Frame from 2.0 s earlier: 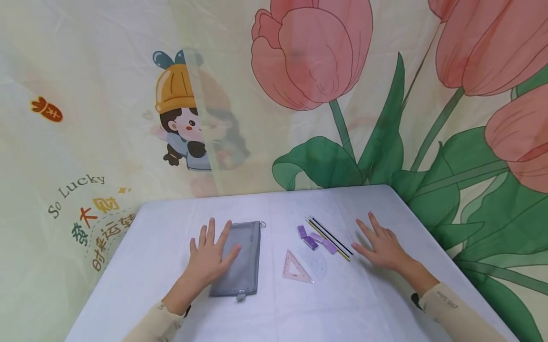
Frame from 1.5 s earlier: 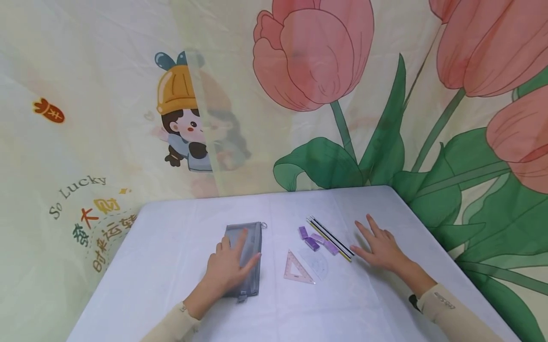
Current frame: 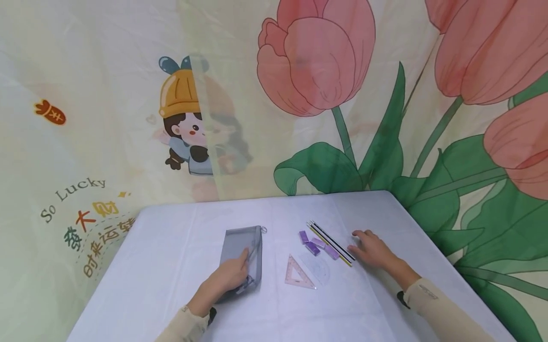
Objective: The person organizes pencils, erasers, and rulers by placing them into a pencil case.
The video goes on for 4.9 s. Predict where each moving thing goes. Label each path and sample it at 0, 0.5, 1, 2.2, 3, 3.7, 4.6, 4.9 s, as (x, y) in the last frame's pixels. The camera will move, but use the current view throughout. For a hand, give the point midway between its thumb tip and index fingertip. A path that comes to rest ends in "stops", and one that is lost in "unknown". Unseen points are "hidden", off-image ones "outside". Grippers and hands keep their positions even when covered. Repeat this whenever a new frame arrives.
black and white striped pencil: (333, 241) (333, 241) (332, 241) (344, 225) (325, 229) (294, 236) (264, 254) (254, 251)
right hand: (350, 243) (348, 254) (349, 256) (351, 247) (330, 251) (304, 261) (271, 272) (262, 271)

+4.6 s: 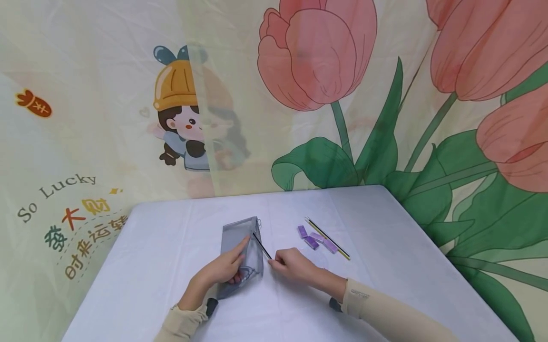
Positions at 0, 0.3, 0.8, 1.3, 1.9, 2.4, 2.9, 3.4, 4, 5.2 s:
black and white striped pencil: (265, 250) (255, 247) (248, 245) (246, 246) (239, 248) (235, 245) stops
right hand: (272, 268) (264, 267) (254, 265) (250, 270) (248, 271) (253, 261) (275, 250) (297, 241) (320, 234) (339, 239)

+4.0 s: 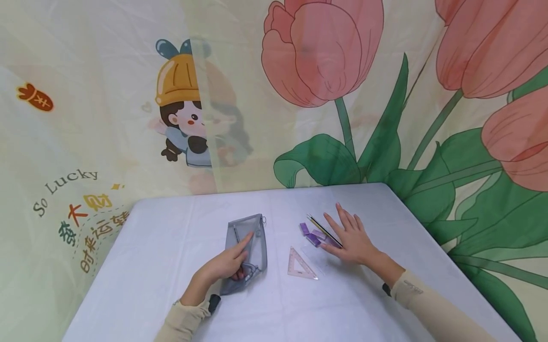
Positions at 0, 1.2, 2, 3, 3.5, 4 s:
dark navy pencil: (327, 233) (327, 233) (328, 230) (327, 228) (329, 219) (319, 218)
right hand: (322, 232) (342, 237) (342, 248) (344, 245) (345, 239) (336, 238)

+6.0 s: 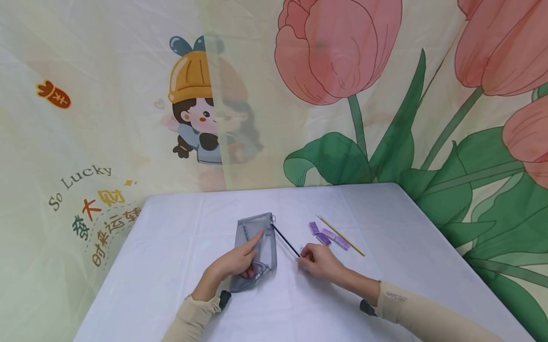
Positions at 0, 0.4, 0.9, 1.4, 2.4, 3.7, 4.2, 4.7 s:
dark navy pencil: (287, 242) (280, 244) (265, 241) (261, 242) (251, 244) stops
right hand: (298, 261) (286, 259) (272, 260) (264, 262) (262, 266) (311, 244) (327, 244) (337, 241)

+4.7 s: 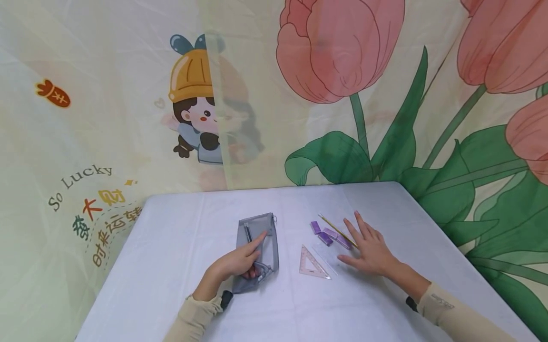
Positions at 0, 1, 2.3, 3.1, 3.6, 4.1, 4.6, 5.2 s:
yellow pencil: (339, 234) (339, 234) (344, 233) (342, 217) (316, 221) (295, 235) (280, 247) (270, 251)
right hand: (339, 240) (347, 240) (354, 249) (345, 235) (320, 243) (301, 257) (286, 266) (269, 261)

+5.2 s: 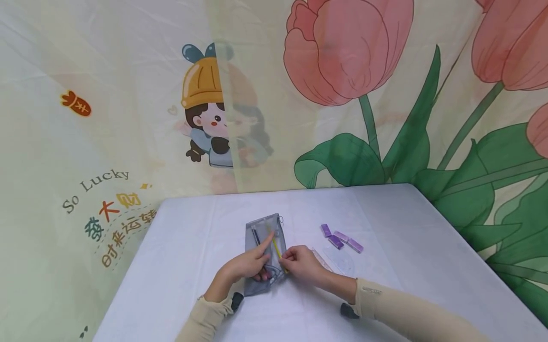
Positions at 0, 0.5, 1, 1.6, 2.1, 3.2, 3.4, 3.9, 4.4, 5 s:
yellow pencil: (278, 253) (276, 250) (273, 252) (264, 247) hidden hidden hidden hidden hidden hidden
right hand: (279, 264) (277, 264) (276, 270) (274, 260) (289, 256) (338, 249) (344, 246) (352, 240) (352, 241) (354, 248)

